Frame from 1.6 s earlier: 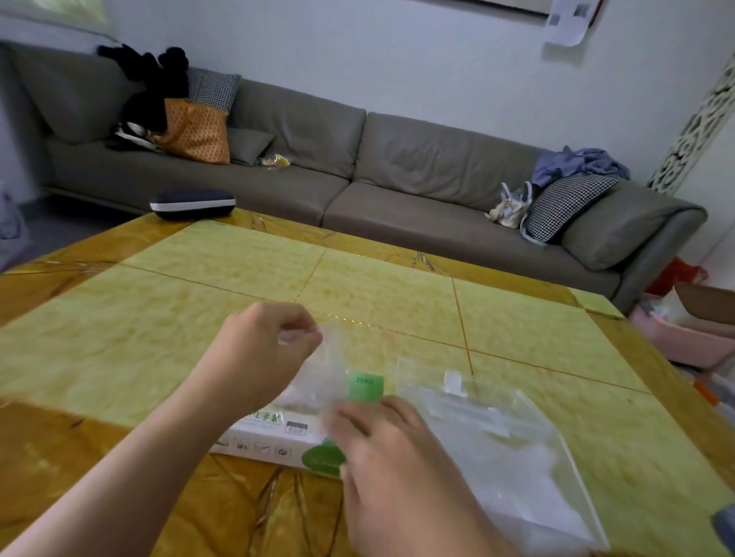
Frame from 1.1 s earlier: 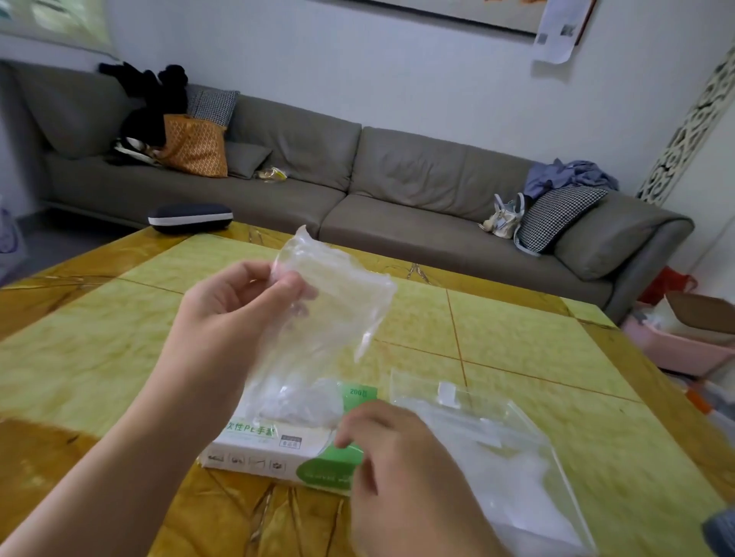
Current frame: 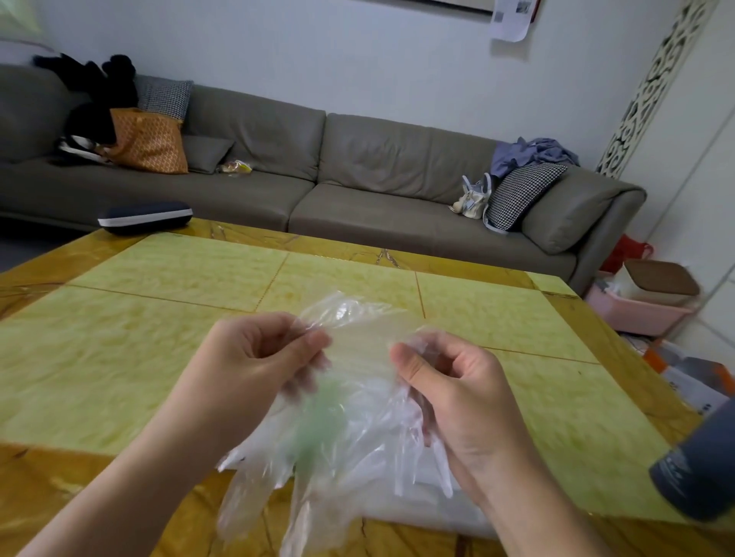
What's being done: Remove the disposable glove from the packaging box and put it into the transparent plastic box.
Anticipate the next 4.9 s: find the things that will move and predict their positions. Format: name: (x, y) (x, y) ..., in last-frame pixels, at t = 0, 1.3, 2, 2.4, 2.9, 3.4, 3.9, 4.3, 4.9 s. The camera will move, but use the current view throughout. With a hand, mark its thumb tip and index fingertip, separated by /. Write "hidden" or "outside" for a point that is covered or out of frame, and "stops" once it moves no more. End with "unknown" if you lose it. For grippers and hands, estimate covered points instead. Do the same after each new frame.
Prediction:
clear disposable glove: (350, 396) (379, 386) (429, 448) (464, 435) (460, 451) (468, 466) (436, 472) (429, 466) (443, 432)
left hand: (317, 340)/(327, 348) (362, 345)/(369, 355) (436, 379)/(420, 389) (476, 363)/(484, 370) (443, 475)/(440, 449) (410, 474)/(436, 470) (436, 484)/(437, 468) (403, 486)/(395, 474) (411, 488)/(413, 481)
right hand: (394, 350)/(400, 369) (433, 375)/(424, 378) (468, 371)/(470, 370) (502, 396)/(494, 404) (513, 440)/(500, 445) (512, 406)/(521, 415) (454, 467)/(456, 474) (450, 501)/(451, 469) (434, 465)/(435, 427)

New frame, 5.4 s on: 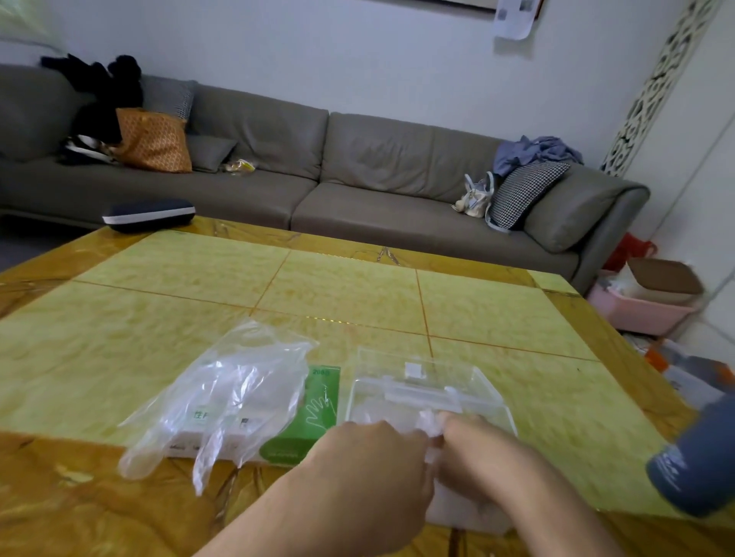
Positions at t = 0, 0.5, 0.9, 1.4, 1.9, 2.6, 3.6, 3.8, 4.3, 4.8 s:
clear disposable glove: (430, 434) (435, 454) (436, 450) (429, 456) (443, 447) hidden hidden hidden hidden hidden
clear disposable glove: (224, 396) (224, 396) (224, 396) (224, 396) (224, 396) (280, 326) (380, 418) (393, 457) (407, 441) (413, 413)
left hand: (432, 458)/(415, 450) (402, 439)/(400, 430) (408, 420)/(412, 421) (404, 441)/(403, 444) (413, 424)/(402, 376) (288, 289)/(296, 298) (349, 346)/(360, 364) (378, 377)/(384, 396) (382, 353)/(373, 358) (384, 325)/(385, 308)
right hand: (435, 460)/(422, 446) (447, 453)/(424, 444) (440, 458)/(436, 449) (445, 467)/(437, 444) (443, 448)/(440, 459) (440, 384)/(437, 397) (442, 365)/(440, 365) (410, 403)/(419, 393) (430, 385)/(440, 401) (470, 370)/(467, 396)

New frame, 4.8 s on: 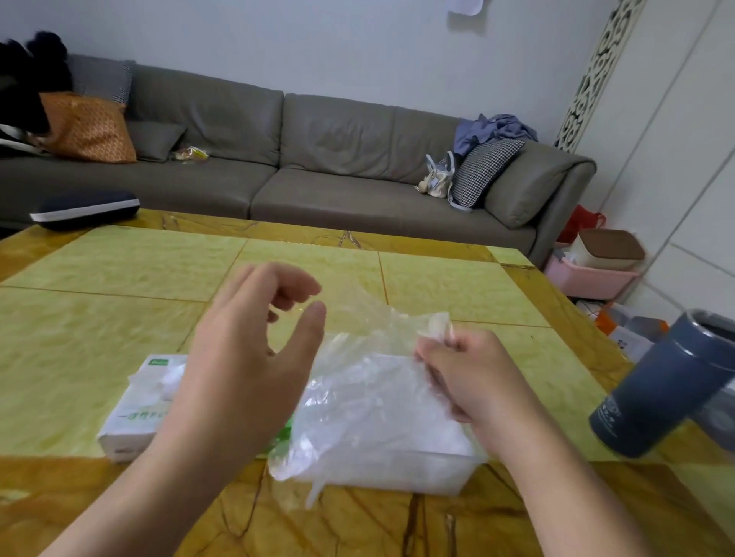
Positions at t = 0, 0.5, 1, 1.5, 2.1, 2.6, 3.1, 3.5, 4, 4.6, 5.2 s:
clear disposable glove: (362, 390) (412, 407) (423, 424) (401, 432) (390, 435) (396, 428) hidden hidden hidden hidden hidden
clear disposable glove: hidden (217, 377) (217, 377) (217, 377) (217, 377) (217, 377) (217, 377) (206, 362) (204, 300) (269, 356) (257, 382)
left hand: (321, 305)/(322, 288) (398, 427)/(392, 404) (384, 448)/(394, 438) (396, 450)/(385, 444) (359, 435)/(371, 408) (385, 439)/(358, 468) (242, 350)/(232, 338) (214, 310)/(218, 318) (164, 254)/(175, 259) (274, 346)/(275, 356) (253, 374)/(264, 386)
right hand: (421, 344)/(419, 370) (435, 380)/(444, 405) (453, 369)/(463, 371) (415, 426)/(422, 427) (411, 462)/(404, 398) (419, 433)/(420, 442) (271, 421)/(250, 371) (260, 449)/(223, 409) (255, 453)/(223, 404) (266, 374)/(293, 320) (343, 341)/(345, 340)

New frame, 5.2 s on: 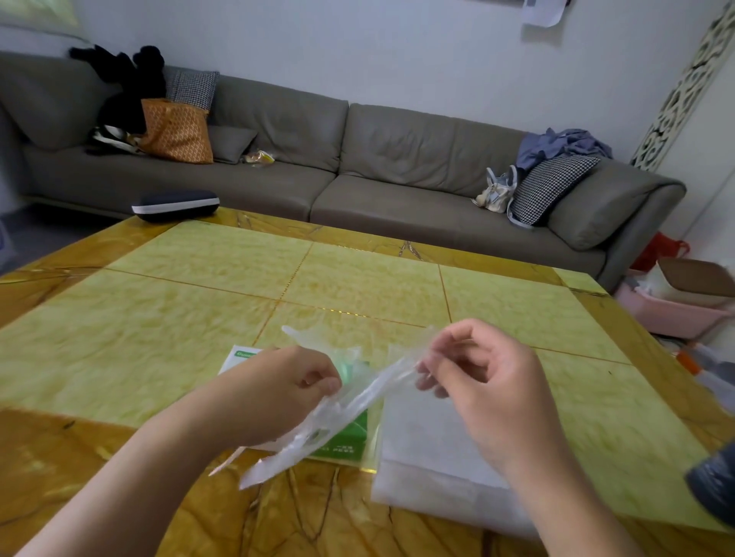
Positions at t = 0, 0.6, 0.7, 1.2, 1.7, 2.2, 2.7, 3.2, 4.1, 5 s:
clear disposable glove: (350, 390) (434, 419) (439, 426) (423, 430) (436, 385) (462, 370) (474, 358) (478, 354) (503, 442) (473, 453)
left hand: (337, 380)/(344, 392) (331, 344)/(347, 358) (343, 326)/(366, 337) (408, 372)/(398, 378) (365, 323)/(379, 329) (416, 349)/(416, 357) (492, 410)/(481, 405) (456, 381)/(445, 410) (488, 482)/(468, 437) (450, 457)/(444, 454)
right hand: (433, 358)/(437, 358) (492, 343)/(498, 336) (488, 346)/(490, 330) (468, 362)/(468, 337) (477, 351)/(471, 351) (504, 340)/(500, 343) (525, 343)/(517, 357) (547, 347)/(541, 362) (537, 439)/(543, 439) (482, 466)/(486, 466)

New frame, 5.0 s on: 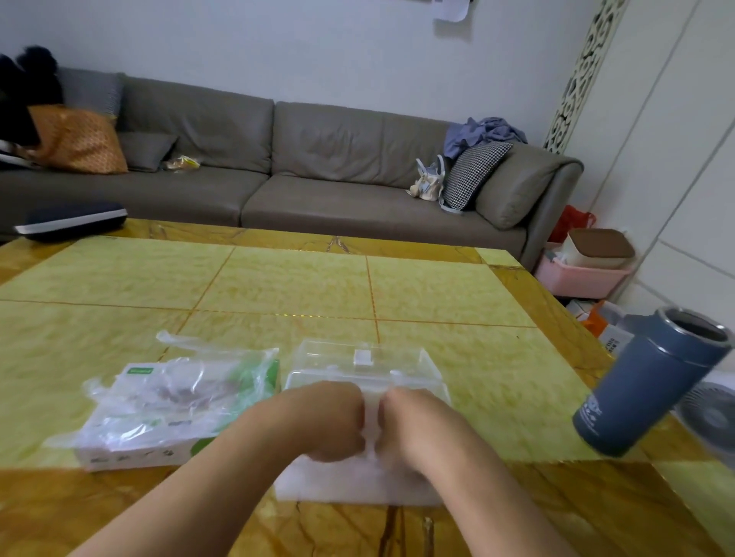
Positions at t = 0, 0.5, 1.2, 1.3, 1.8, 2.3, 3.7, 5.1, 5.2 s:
clear disposable glove: (178, 396) (178, 396) (178, 396) (185, 367) (216, 356) (248, 382) (354, 378) (361, 431) (362, 435)
left hand: (355, 438)/(354, 436) (355, 458)/(345, 441) (250, 437)/(248, 403) (239, 398)/(237, 407) (197, 313)/(217, 335) (208, 317)/(217, 325) (381, 396)/(384, 399) (350, 429)/(347, 416) (346, 450)/(340, 440)
right hand: (385, 441)/(387, 440) (385, 466)/(386, 467) (399, 383)/(381, 392) (392, 379)/(374, 389) (303, 333)/(303, 304) (319, 351)/(331, 365) (406, 375)/(411, 385) (350, 449)/(363, 442) (363, 454)/(357, 436)

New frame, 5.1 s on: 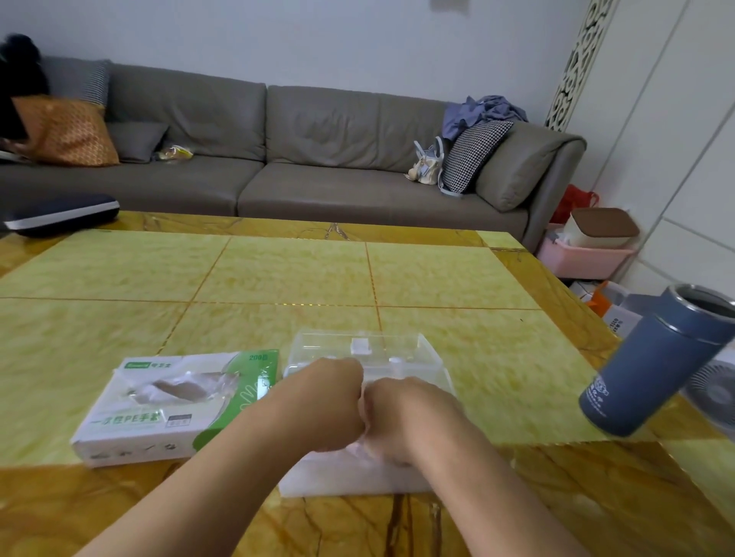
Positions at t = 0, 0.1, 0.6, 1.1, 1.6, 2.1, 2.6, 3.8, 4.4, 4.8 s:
clear disposable glove: (364, 419) (365, 423) (376, 431) hidden hidden hidden hidden hidden hidden hidden
clear disposable glove: (184, 388) (184, 388) (184, 388) (184, 388) (225, 388) (216, 383) (219, 380) (208, 322) (221, 320) (270, 351)
left hand: (353, 417)/(350, 404) (350, 438)/(344, 429) (355, 446)/(338, 439) (285, 358)/(299, 358) (202, 380)/(190, 377) (180, 343)/(183, 346) (185, 352)/(175, 358) (144, 294)/(132, 270) (135, 275)/(135, 246) (203, 313)/(200, 289)
right hand: (353, 437)/(367, 429) (367, 442)/(361, 424) (379, 460)/(390, 449) (389, 373)/(374, 373) (239, 479)/(213, 443) (225, 458)/(189, 402) (227, 455)/(187, 400) (229, 461)/(192, 407) (274, 364)/(247, 360) (308, 319)/(306, 334)

